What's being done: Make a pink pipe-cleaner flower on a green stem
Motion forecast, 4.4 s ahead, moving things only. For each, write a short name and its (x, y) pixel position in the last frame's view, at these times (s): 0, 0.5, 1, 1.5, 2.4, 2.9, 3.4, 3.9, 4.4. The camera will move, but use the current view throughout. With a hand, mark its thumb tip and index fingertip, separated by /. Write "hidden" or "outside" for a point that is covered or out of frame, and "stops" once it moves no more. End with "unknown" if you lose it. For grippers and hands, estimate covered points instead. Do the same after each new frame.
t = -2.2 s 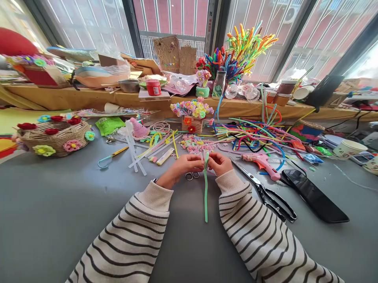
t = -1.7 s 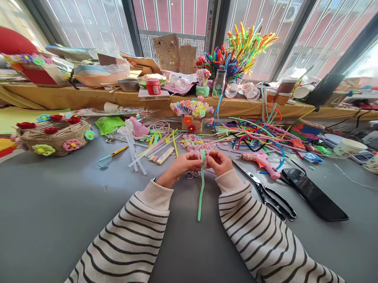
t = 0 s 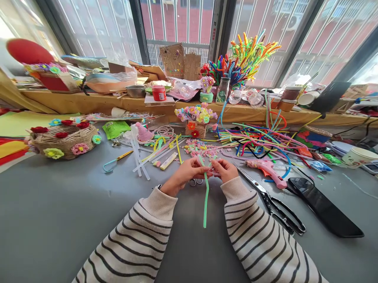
pink and green pipe-cleaner flower: (206, 177) (211, 174) (207, 173) (204, 169) (202, 168) (204, 174) (204, 174) (214, 172) (206, 176)
left hand: (211, 169)/(205, 168) (214, 166)/(206, 165) (210, 164)/(203, 164) (204, 158)/(197, 160) (201, 156)/(191, 153) (208, 162)/(202, 164) (208, 162)/(206, 165) (209, 162)/(208, 166) (208, 161)/(205, 165)
right hand: (212, 160)/(214, 165) (217, 158)/(219, 162) (217, 160)/(217, 160) (213, 162)/(215, 163) (211, 164)/(212, 167) (207, 167)/(207, 169) (205, 169)/(207, 175) (219, 160)/(220, 166) (207, 171)/(211, 177)

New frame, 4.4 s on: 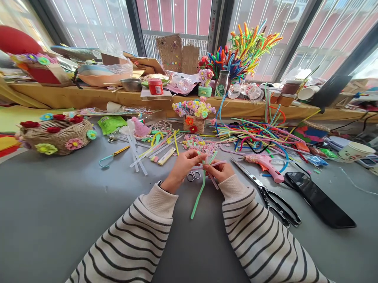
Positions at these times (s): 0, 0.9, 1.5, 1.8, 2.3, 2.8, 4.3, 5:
right hand: (205, 166)/(209, 172) (212, 160)/(215, 167) (206, 162)/(211, 169) (209, 161)/(212, 169) (212, 158)/(215, 165) (216, 155)/(215, 161) (211, 159)/(209, 160) (210, 160)/(210, 157)

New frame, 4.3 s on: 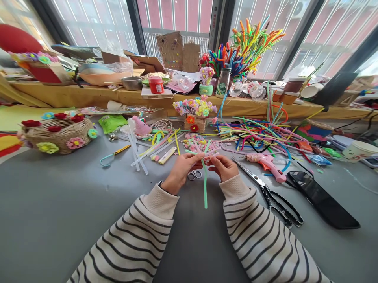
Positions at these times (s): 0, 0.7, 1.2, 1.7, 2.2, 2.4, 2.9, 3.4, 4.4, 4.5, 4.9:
right hand: (212, 159)/(210, 160) (211, 160)/(211, 157) (213, 159)/(214, 155) (208, 161)/(210, 155) (211, 164)/(207, 161) (212, 164)/(205, 162) (213, 162)/(207, 159) (210, 163)/(207, 163) (212, 165)/(208, 160) (211, 163)/(208, 162) (210, 163)/(212, 168)

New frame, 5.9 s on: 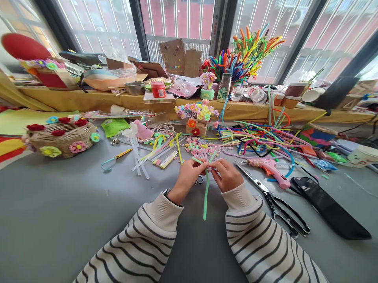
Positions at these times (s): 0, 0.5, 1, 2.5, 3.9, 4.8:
left hand: (210, 163)/(208, 164) (208, 164)/(208, 164) (210, 162)/(210, 163) (213, 163)/(208, 177) (215, 162)/(210, 176) (213, 163)/(209, 161)
right hand: (213, 168)/(210, 167) (210, 168)/(210, 171) (212, 168)/(218, 175) (214, 168)/(213, 175) (223, 157)/(223, 162) (219, 161)/(218, 163)

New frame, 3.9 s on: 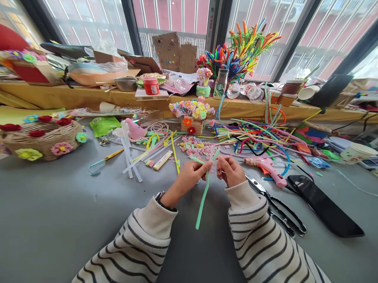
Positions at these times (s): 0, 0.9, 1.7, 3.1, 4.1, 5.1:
left hand: (211, 164)/(206, 178) (209, 165)/(205, 163) (206, 165)/(201, 160) (205, 165)/(200, 161) (203, 165)/(197, 161) (206, 168)/(203, 165)
right hand: (220, 159)/(219, 163) (215, 162)/(214, 164) (218, 161)/(220, 160) (214, 168)/(209, 165) (207, 167)/(209, 172) (212, 165)/(213, 169)

